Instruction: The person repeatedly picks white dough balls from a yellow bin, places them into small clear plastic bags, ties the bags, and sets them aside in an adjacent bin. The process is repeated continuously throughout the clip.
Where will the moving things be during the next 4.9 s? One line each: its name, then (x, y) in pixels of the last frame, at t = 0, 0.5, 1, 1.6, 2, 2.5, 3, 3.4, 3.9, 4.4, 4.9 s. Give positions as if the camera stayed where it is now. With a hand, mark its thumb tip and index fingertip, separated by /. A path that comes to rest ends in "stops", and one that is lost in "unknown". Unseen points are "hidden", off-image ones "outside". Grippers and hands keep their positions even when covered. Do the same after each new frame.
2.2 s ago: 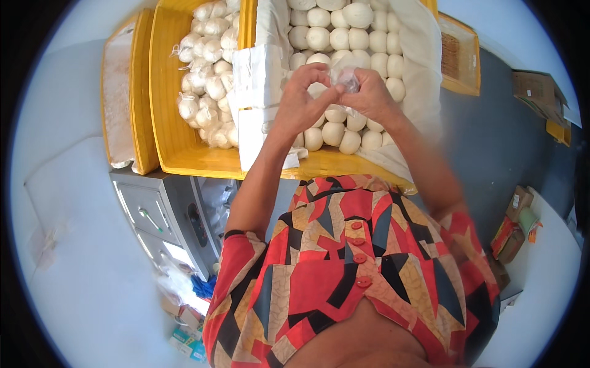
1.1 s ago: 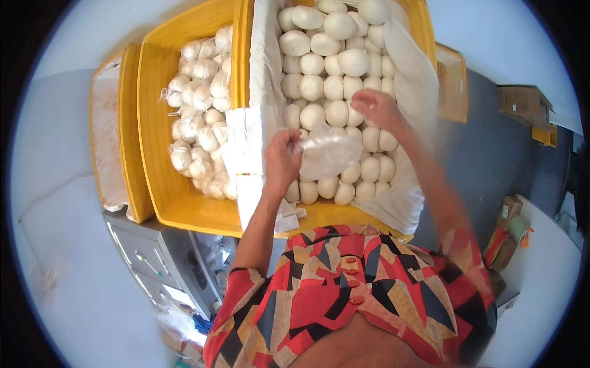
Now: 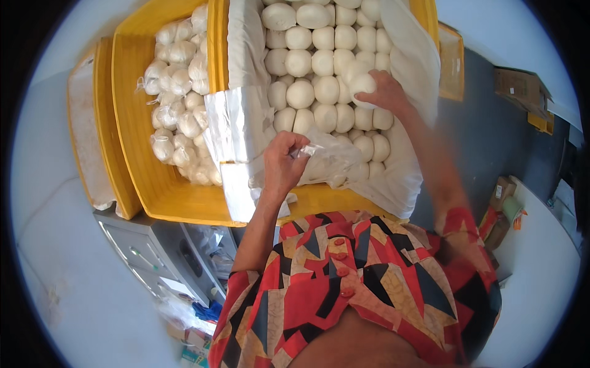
clear plastic bag: (332, 161) (310, 134) (274, 107) (291, 107) (306, 103) (296, 115) (301, 96) (309, 136) (192, 40) stops
white dough balls: (361, 85) (343, 77) (328, 77) (287, 112) (298, 124) (284, 156) (286, 133) (286, 178) hidden hidden hidden
left hand: (305, 150)/(301, 143) (281, 125)/(270, 119) (237, 103)/(235, 104) (273, 113)/(277, 117) (266, 104)/(274, 115) (287, 121)/(288, 100) (258, 121)/(267, 126) (287, 140)/(287, 122) (168, 151)/(149, 144) (224, 161)/(218, 156) (231, 122)/(220, 118)
right hand: (358, 97)/(370, 77) (338, 82)/(349, 57) (327, 80)/(327, 58) (289, 124)/(293, 101) (342, 112)/(343, 111) (282, 121)/(279, 90) (325, 103)/(317, 94) (296, 132)/(286, 110) (314, 312)/(273, 324) (239, 115)/(237, 108) (228, 102)/(227, 103)

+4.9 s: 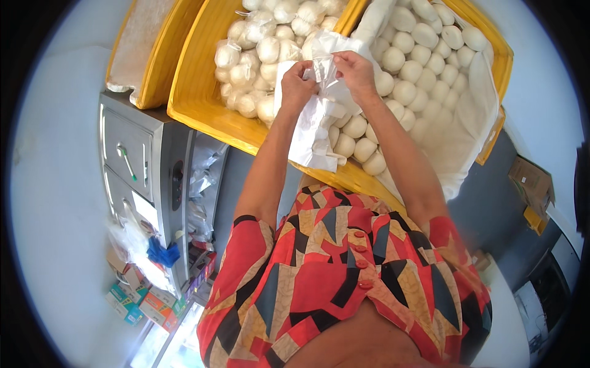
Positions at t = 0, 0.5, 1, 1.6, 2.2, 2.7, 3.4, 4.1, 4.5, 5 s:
clear plastic bag: (324, 72) (376, 66) (474, 94) (423, 106) (382, 87) (416, 99) (406, 103) (382, 101) (363, 70) (360, 66)
white dough balls: hidden hidden hidden hidden hidden (497, 48) (499, 45) (444, 5) (426, 9) (419, 13)
left hand: (319, 76)/(309, 64) (277, 72)/(268, 64) (349, 85)/(357, 67) (416, 85)/(417, 84) (359, 64)/(360, 56) (371, 86)/(362, 88) (365, 91)/(374, 82) (352, 70)/(359, 59) (338, 46)/(339, 33) (328, 35)/(323, 33)
right hand: (337, 56)/(334, 56) (422, 65)/(421, 61) (494, 117)/(494, 108) (434, 117)/(436, 112) (406, 105)/(399, 102) (447, 105)/(448, 113) (486, 51)/(500, 54) (442, 7)/(444, 4) (414, 20)/(418, 5) (408, 14)/(415, 4)

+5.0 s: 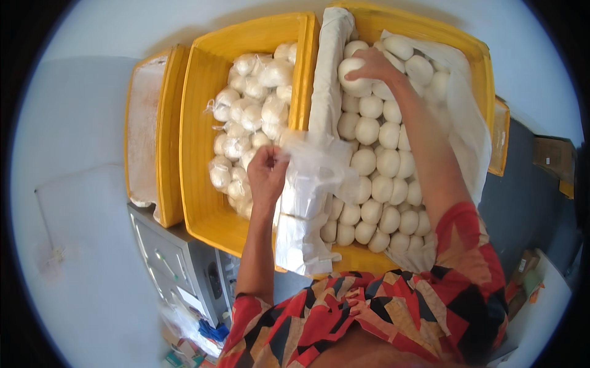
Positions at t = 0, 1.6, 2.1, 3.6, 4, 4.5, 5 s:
clear plastic bag: (319, 166) (383, 205) (381, 210) (234, 212) stops
white dough balls: (355, 75) (383, 238) (381, 233) (234, 212) stops
clear plastic bag: hidden hidden hidden (301, 187) (336, 162) (429, 183) (364, 212)
left hand: (284, 153)/(280, 152) (368, 239)/(386, 229) (340, 237)/(345, 243) (272, 254)/(260, 245) (315, 188)/(314, 172) (343, 196)/(343, 178) (358, 219)/(358, 211)
right hand: (349, 76)/(353, 56) (399, 238)/(409, 219) (418, 247)/(418, 227) (301, 177)/(299, 174) (352, 154)/(346, 144) (442, 198)/(438, 192) (403, 202)/(396, 190)

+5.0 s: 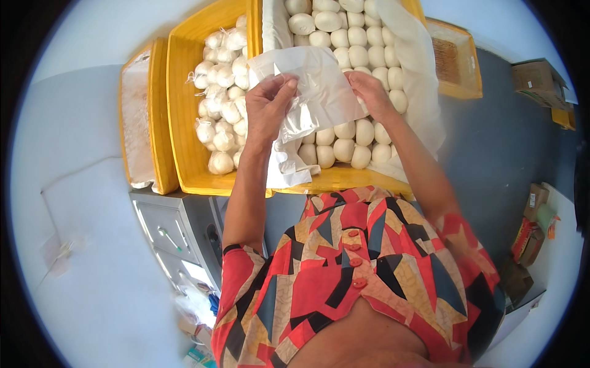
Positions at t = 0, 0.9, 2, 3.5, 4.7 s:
clear plastic bag: (309, 90) (334, 83) (327, 116) (298, 94) (340, 98)
white dough balls: hidden hidden (333, 24) (305, 34) (341, 97)
left hand: (293, 84)/(294, 80) (293, 103)/(287, 103) (297, 122)/(296, 110) (262, 102)/(259, 100) (301, 89)/(305, 95)
right hand: (351, 77)/(343, 74) (372, 63)/(377, 64) (336, 32)/(342, 17) (312, 56)/(297, 35) (385, 120)/(386, 104)

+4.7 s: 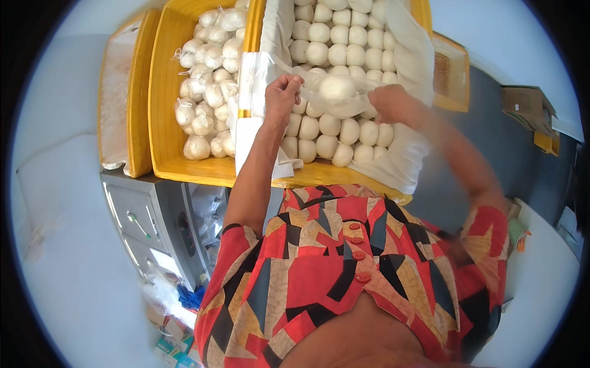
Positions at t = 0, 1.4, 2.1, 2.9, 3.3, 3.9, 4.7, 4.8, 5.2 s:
clear plastic bag: (336, 92) (348, 124) (345, 151) (251, 138) (219, 136) stops
white dough balls: (336, 91) (348, 128) (343, 156) (251, 140) (219, 136) stops
clear plastic bag: hidden hidden hidden hidden (258, 92) (301, 59) (370, 49) (366, 47) (374, 58)
left hand: (300, 77)/(302, 84) (333, 106)/(336, 106) (346, 140)/(348, 128) (225, 134)/(212, 126) (246, 145)/(239, 138) (277, 99)/(271, 79) (333, 81)/(323, 62) (347, 84)/(339, 67) (353, 93)/(357, 100)
right hand: (375, 120)/(378, 105) (362, 109)/(362, 92) (349, 140)/(340, 113) (261, 156)/(265, 154) (258, 87)/(256, 84) (316, 52)/(312, 48) (400, 49)/(384, 39) (397, 48)/(381, 37) (402, 48)/(391, 39)

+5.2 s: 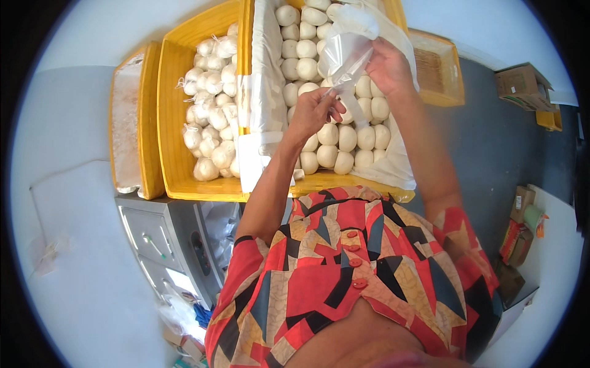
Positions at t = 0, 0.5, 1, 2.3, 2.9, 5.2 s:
clear plastic bag: (348, 53) (350, 58) (339, 84) (324, 115) (438, 64) hidden
clear plastic bag: hidden hidden hidden hidden (321, 141) (323, 128)
left hand: (335, 91)/(342, 97) (312, 108)/(319, 105) (302, 148)/(302, 138) (323, 103)/(321, 101) (305, 144)/(297, 136) (322, 108)/(316, 89)
right hand: (374, 37)/(362, 31) (364, 48)/(353, 47) (348, 73)/(343, 71) (324, 105)/(331, 104) (448, 55)/(448, 49) (327, 100)/(333, 97)

